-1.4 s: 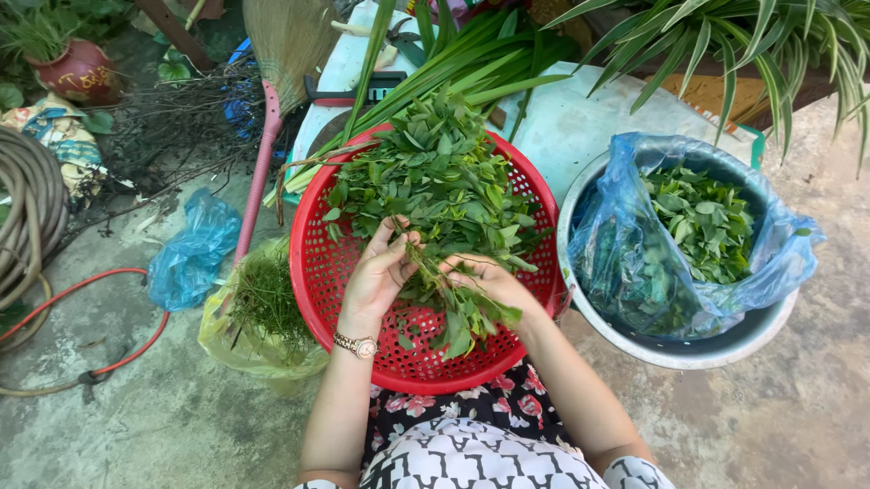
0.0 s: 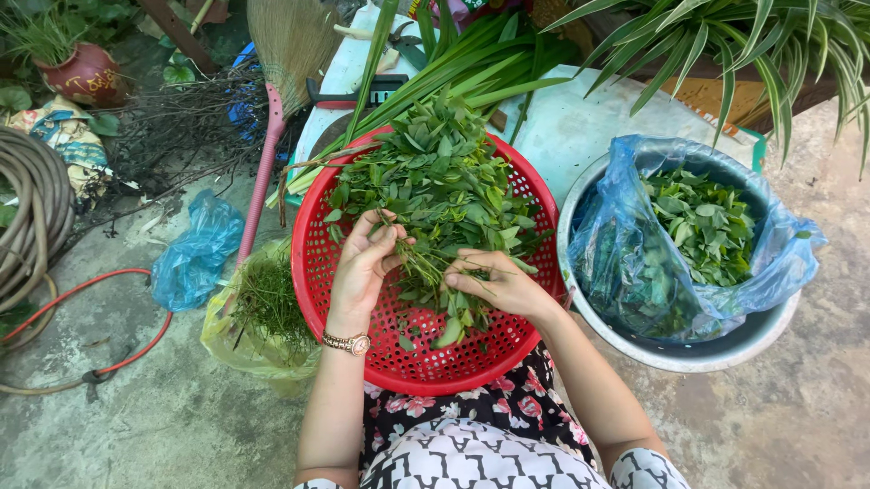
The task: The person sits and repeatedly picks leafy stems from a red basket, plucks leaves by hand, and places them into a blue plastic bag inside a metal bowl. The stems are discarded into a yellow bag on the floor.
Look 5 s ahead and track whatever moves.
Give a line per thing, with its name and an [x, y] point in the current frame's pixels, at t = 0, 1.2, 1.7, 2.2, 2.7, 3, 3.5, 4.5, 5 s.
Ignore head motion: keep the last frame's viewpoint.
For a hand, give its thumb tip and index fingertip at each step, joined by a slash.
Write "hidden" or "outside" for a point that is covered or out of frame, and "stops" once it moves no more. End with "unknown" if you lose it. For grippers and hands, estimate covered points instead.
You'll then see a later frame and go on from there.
leafy green stem: [435, 278] [396, 257] [418, 263] [445, 241] [462, 253] [446, 262] [379, 265] [240, 298] hidden
left hand: [390, 231]/[392, 218] [337, 225]/[334, 215] [378, 236]/[377, 226] [398, 205]/[393, 193] [418, 220]/[416, 208] [393, 228]/[391, 214] [329, 241]/[326, 230] [184, 323]/[189, 318] [236, 293]/[233, 286]
right hand: [450, 281]/[445, 278] [497, 283]/[493, 291] [458, 286]/[450, 279] [645, 243]/[633, 250] [762, 197]/[762, 188] [725, 200]/[739, 202] [688, 199]/[693, 183] [483, 233]/[479, 235] [513, 256]/[514, 252]

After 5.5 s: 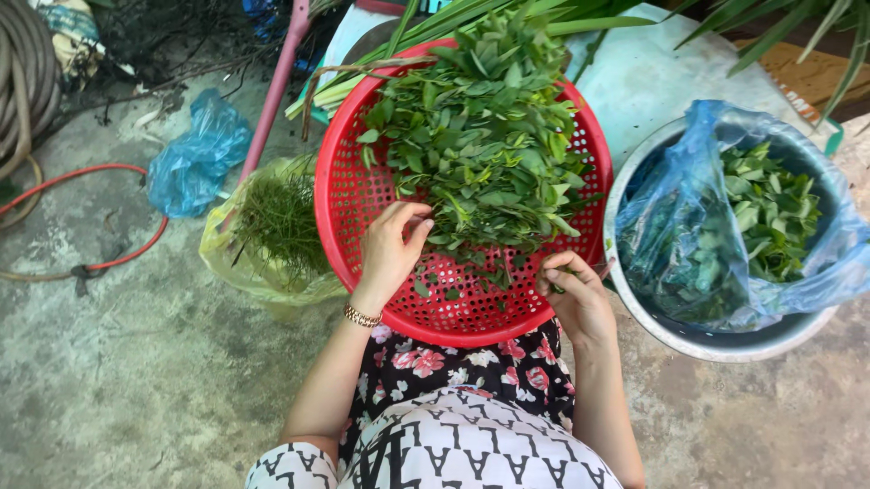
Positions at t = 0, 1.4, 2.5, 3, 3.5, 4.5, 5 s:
leafy green stem: [476, 224] [483, 237] [405, 213] [414, 214] [363, 203] [440, 230] [433, 195]
left hand: [430, 222]/[426, 211] [405, 212]/[404, 208] [355, 165]/[356, 148] [422, 160]/[417, 138] [309, 138]/[303, 118] [401, 154]/[397, 151] [372, 118]/[373, 122]
right hand: [553, 275]/[553, 269] [547, 286]/[544, 278] [493, 225]/[487, 220] [444, 247]/[429, 222] [402, 272]/[386, 246] [523, 274]/[520, 292] [621, 253]/[614, 276]

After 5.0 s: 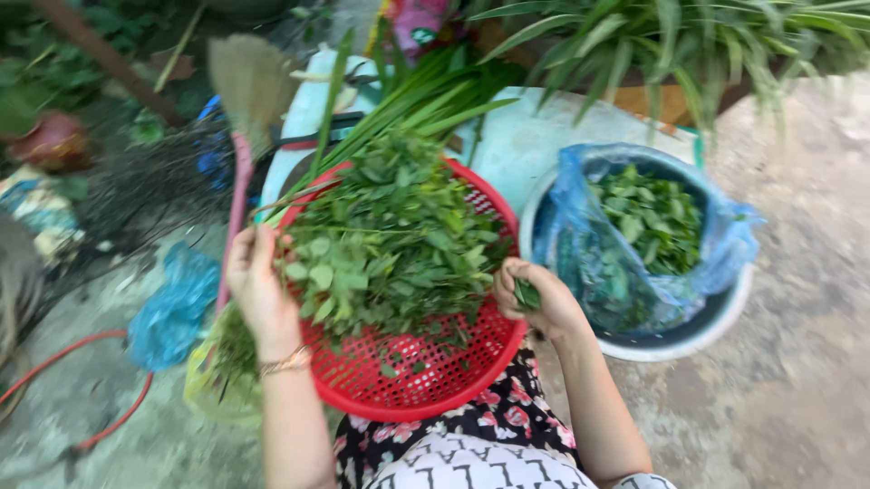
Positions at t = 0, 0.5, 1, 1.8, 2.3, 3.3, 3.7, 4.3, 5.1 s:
leafy green stem: [337, 269] [445, 301] [462, 295] [412, 316] [422, 285] [408, 290] [371, 275] [425, 282] [427, 282]
left hand: [270, 226]/[273, 229] [424, 247]/[425, 244] [443, 246]/[445, 236] [399, 252]/[403, 244] [388, 243]/[383, 235] [383, 242]/[382, 239] [326, 216]/[326, 212] [397, 234]/[402, 226] [393, 240]/[395, 233]
right hand: [510, 266]/[513, 286] [666, 183]/[666, 175] [581, 227]/[573, 214] [443, 289]/[446, 300] [461, 271]/[449, 277] [429, 288]/[432, 286] [553, 251]/[544, 264] [662, 184]/[662, 175] [466, 295]/[461, 259]

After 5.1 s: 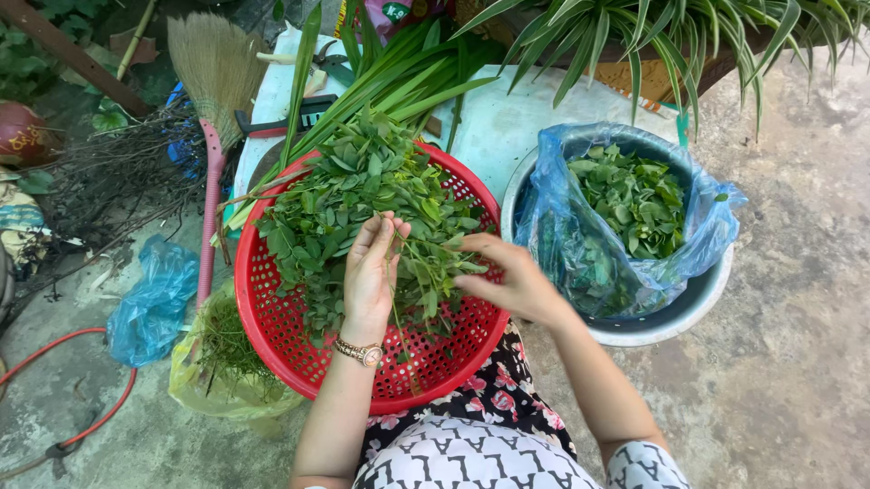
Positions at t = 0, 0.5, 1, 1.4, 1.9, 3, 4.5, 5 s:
leafy green stem: [421, 272] [409, 280] [396, 268] [401, 265] [410, 266] [404, 283] [386, 296] [242, 306]
left hand: [386, 227]/[389, 220] [377, 233]/[379, 227] [337, 218]/[342, 214] [357, 230]/[361, 228] [351, 227]/[354, 220] [368, 245]/[372, 235] [357, 263]/[360, 253] [187, 311]/[176, 303]
right hand: [461, 285]/[456, 249] [418, 271]/[416, 264] [462, 258]/[458, 272] [414, 271]/[406, 251] [498, 229]/[493, 230] [641, 147]/[642, 153] [647, 162]/[679, 93] [628, 142]/[645, 101]

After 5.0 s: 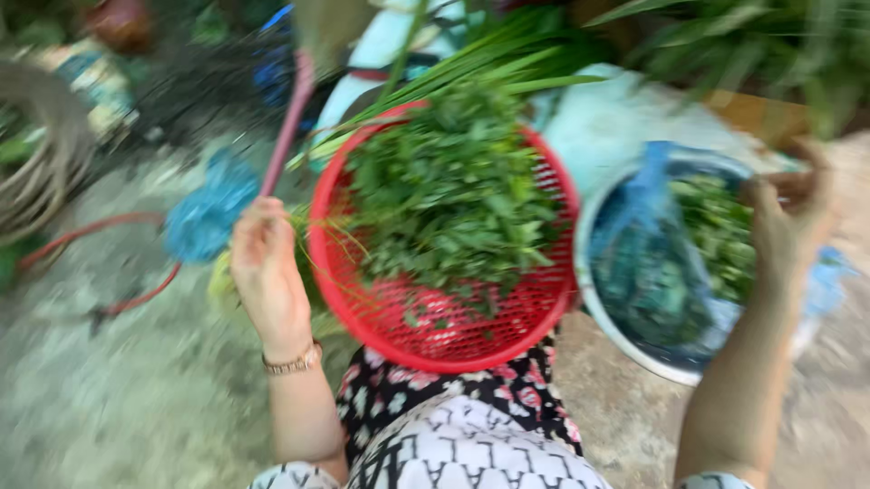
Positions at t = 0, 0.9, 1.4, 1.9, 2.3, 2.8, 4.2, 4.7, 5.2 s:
leafy green stem: [326, 238] [261, 264] hidden hidden hidden hidden hidden hidden hidden
leafy green stem: hidden hidden hidden hidden [426, 269] [412, 261] [464, 307] [465, 306] [463, 314]
small leafy sprig: hidden hidden hidden hidden hidden hidden hidden [484, 298] [454, 249]
left hand: [278, 228]/[270, 217] [217, 264]/[219, 267] [256, 257]/[249, 251] [379, 277]/[372, 273] [401, 291]/[392, 275] [382, 263]/[370, 260] [472, 258]/[471, 244] [479, 250]/[477, 248] [434, 212]/[432, 213]
right hand: [748, 178]/[782, 140] [495, 251]/[480, 243] [507, 254]/[503, 242] [495, 299]/[490, 289] [482, 305]/[479, 296] [475, 294]/[469, 282] [479, 275]/[486, 253] [486, 271]/[490, 266] [516, 281]/[523, 275]

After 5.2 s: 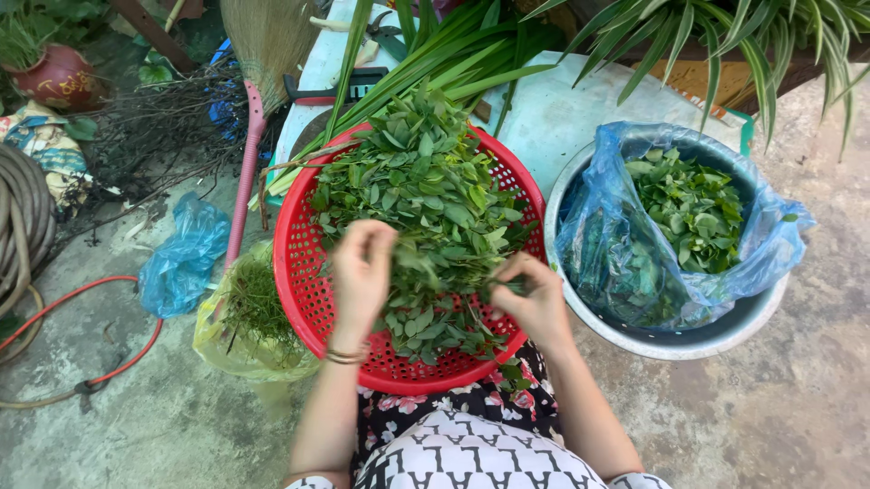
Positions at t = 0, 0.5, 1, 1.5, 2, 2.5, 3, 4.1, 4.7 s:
leafy green stem: [435, 326] [435, 326] [435, 326] [435, 326] [435, 326] [435, 326] [451, 327] [451, 334] [448, 326]
small leafy sprig: [421, 265] [509, 255] [520, 258] [486, 258] [374, 247] hidden hidden hidden hidden
left hand: [395, 231]/[394, 233] [482, 241]/[483, 233] [491, 235]/[494, 228] [479, 250]/[480, 239] [347, 241]/[345, 236] [418, 301]/[417, 296] [420, 344]/[421, 332] [460, 304]/[459, 291] [452, 301]/[455, 295]
right hand: [490, 286]/[496, 280] [708, 192]/[731, 176] [713, 196]/[718, 186] [486, 251]/[476, 255] [640, 233]/[621, 245] [702, 207]/[703, 202] [509, 341]/[500, 321] [467, 302]/[466, 302] [483, 312]/[491, 301]

